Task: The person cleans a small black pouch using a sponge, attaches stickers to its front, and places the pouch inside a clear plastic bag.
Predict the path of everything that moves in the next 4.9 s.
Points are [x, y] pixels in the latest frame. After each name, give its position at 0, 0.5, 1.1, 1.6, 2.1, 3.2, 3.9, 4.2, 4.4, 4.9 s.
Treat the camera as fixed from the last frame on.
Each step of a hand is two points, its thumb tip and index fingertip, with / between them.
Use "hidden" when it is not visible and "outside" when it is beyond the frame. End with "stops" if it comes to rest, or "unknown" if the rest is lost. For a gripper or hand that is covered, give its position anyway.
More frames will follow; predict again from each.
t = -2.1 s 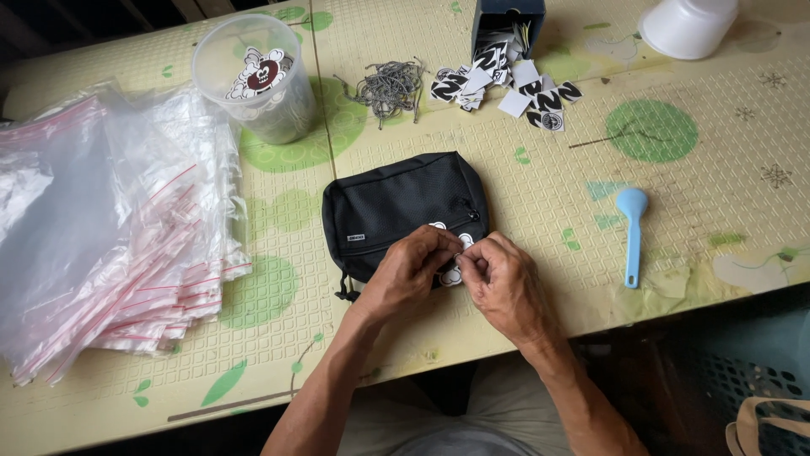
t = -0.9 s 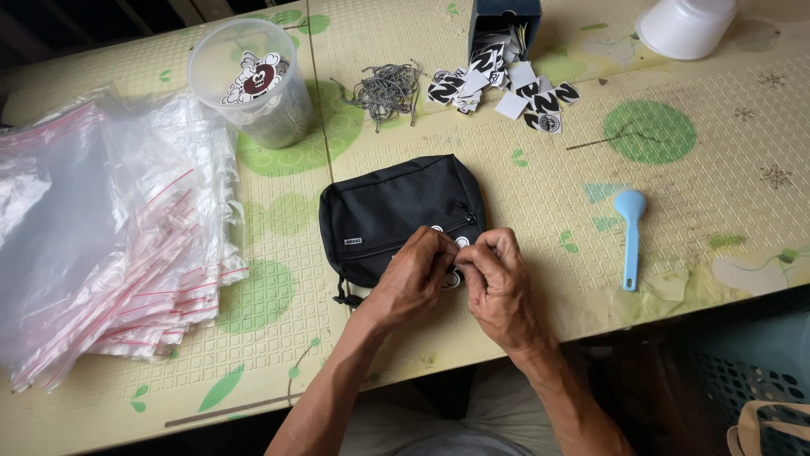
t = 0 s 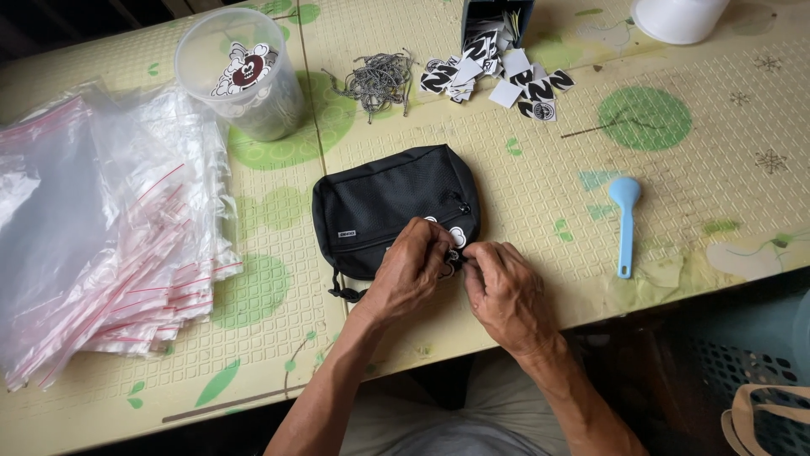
left hand: [445, 246]/[447, 246] [440, 242]/[445, 242] [446, 253]/[448, 249] [451, 265]/[448, 255] [452, 263]/[458, 255] [453, 262]/[452, 255] [457, 263]/[452, 256] [456, 261]/[451, 256] [457, 260]/[451, 256] [455, 254]/[450, 253]
right hand: [467, 265]/[464, 255] [481, 278]/[473, 277] [459, 252]/[453, 245] [461, 249]/[455, 248] [466, 248]/[463, 248] [466, 262]/[468, 250] [470, 247]/[470, 232] [480, 248]/[477, 236] [468, 262]/[466, 255] [464, 263]/[463, 269]

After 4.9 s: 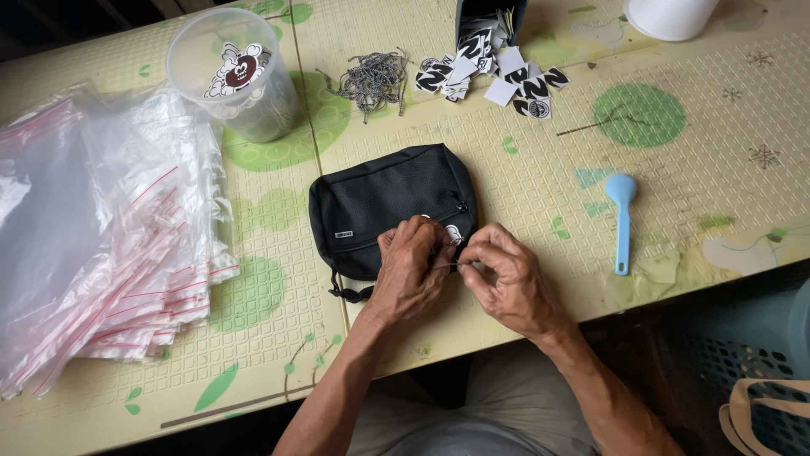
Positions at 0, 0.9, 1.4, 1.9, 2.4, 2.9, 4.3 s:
left hand: [452, 253]/[447, 252] [450, 257]/[446, 252] [445, 254]/[442, 249] [448, 258]/[451, 252] [438, 261]/[438, 251] [440, 258]/[433, 234] [455, 242]/[440, 233]
right hand: [462, 261]/[461, 268] [462, 248]/[455, 247] [464, 246]/[454, 255] [466, 246]/[456, 258] [465, 244]/[456, 258] [463, 248]/[458, 258] [428, 87]/[436, 60]

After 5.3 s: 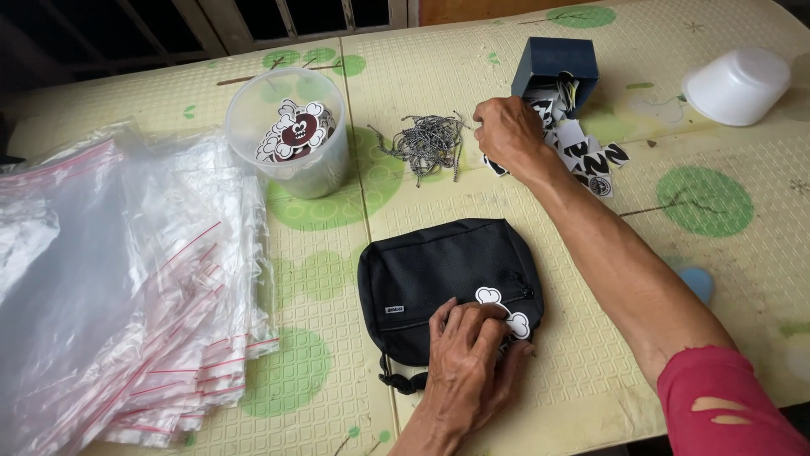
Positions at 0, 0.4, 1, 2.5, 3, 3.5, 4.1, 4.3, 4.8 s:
black zip pouch: [448, 285] [448, 285] [448, 285] [445, 297] [486, 289] [512, 294] [511, 296] stops
skull-and-crossbones tag: [500, 315] [607, 441] stops
square sticker with round logo: hidden [501, 88] [494, 360] [512, 369] stops
clear plastic zip bag: hidden hidden hidden [17, 320] [17, 320] [23, 330] outside [95, 436] [284, 328]
left hand: [525, 341]/[508, 329] [533, 351]/[507, 330] [466, 332]/[456, 316] [387, 351]/[362, 322] [100, 293]/[92, 283] [52, 341]/[56, 337] outside outside [93, 267]/[32, 258]
right hand: [481, 131]/[478, 117] [505, 89]/[495, 76] [489, 339]/[483, 308] [495, 260]/[507, 237] [561, 294]/[559, 253] [593, 305]/[593, 267] stops

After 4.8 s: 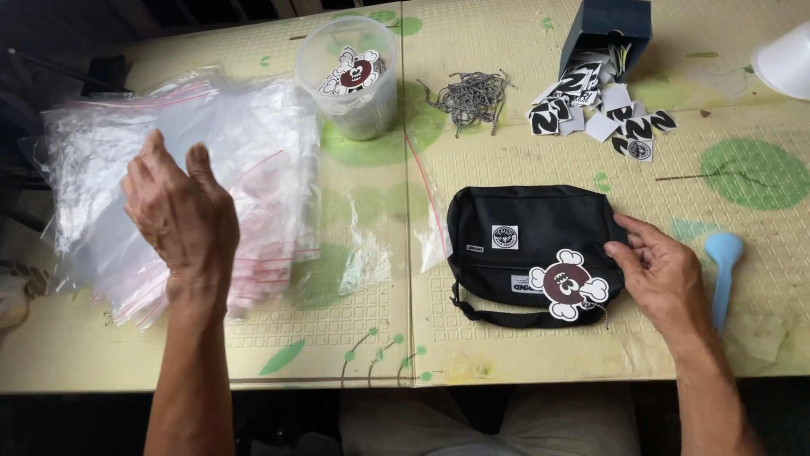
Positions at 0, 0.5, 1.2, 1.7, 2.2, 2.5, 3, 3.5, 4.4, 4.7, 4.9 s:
black zip pouch: [532, 248] [545, 246] [553, 244] [566, 234] [541, 257] [528, 245] [506, 236] [492, 236] [532, 244] [527, 248] [500, 238]
clear plastic zip bag: [329, 228] [332, 228] [343, 236] [352, 242] [353, 242] [356, 242] [350, 237] [344, 236] [363, 245] [369, 248] [363, 236]
left hand: [196, 145]/[156, 133] [441, 191]/[411, 196] [425, 234]/[426, 241] [442, 241]/[445, 231] [428, 230]/[437, 226] [450, 240]/[453, 234] [448, 226]/[455, 215] [441, 225]/[442, 214] [454, 271]/[455, 265] [440, 165]/[441, 161] [446, 172]/[442, 178]
right hand: [609, 249]/[616, 217] [621, 250]/[633, 219] [500, 330]/[511, 271] [543, 264]/[524, 250] [541, 305]/[505, 299] [512, 277]/[472, 267] [471, 267]/[453, 265] [440, 279]/[449, 289] [502, 294]/[499, 304] [489, 309]/[484, 304] [465, 307]/[463, 300]

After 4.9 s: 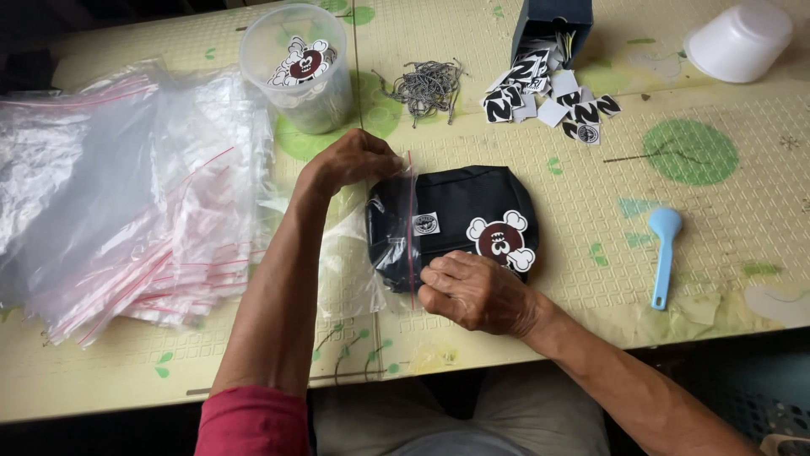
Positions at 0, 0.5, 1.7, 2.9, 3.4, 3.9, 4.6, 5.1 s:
black zip pouch: [453, 228] [436, 227] [413, 232] [401, 213] [403, 207] [395, 226] [395, 226] [389, 228]
clear plastic zip bag: [319, 234] [327, 238] [338, 228] [398, 216] [409, 219] [427, 225] [435, 228] [427, 230]
left hand: [401, 164]/[398, 171] [401, 168]/[390, 139] [427, 190]/[428, 187] [528, 198]/[523, 182] [297, 216]/[274, 210] [325, 284]/[288, 250] [369, 236]/[348, 196] [485, 242]/[480, 200]
right hand: [423, 299]/[422, 292] [470, 228]/[481, 214] [468, 231]/[492, 206] [519, 238]/[511, 251] [470, 209]/[484, 192] [510, 209]/[495, 194] [529, 195]/[573, 153] [476, 220]/[496, 180]

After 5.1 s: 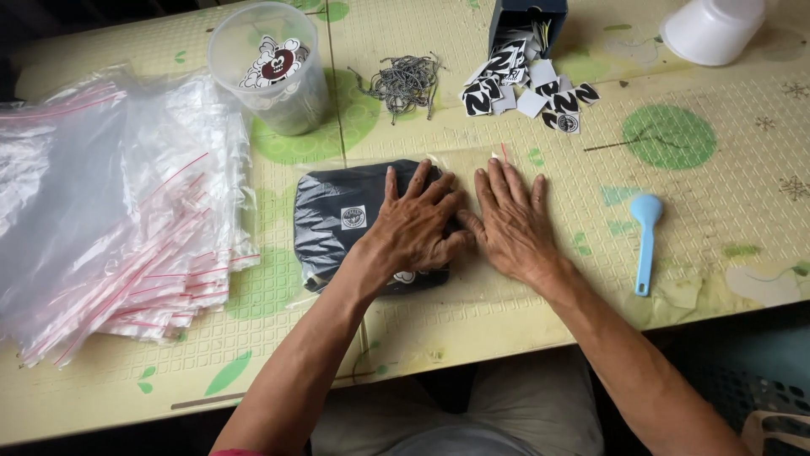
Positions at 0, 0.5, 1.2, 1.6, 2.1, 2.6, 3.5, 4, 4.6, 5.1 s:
left hand: [469, 238]/[463, 196] [468, 146]/[473, 146] [507, 135]/[501, 140] stops
right hand: [460, 216]/[479, 174] [511, 154]/[521, 144] [514, 141]/[524, 137] [513, 143]/[528, 139] [511, 153]/[524, 147] [514, 159]/[527, 153] [514, 174]/[525, 172] [525, 190]/[536, 185] [526, 200]/[539, 193] [529, 148]/[538, 149]

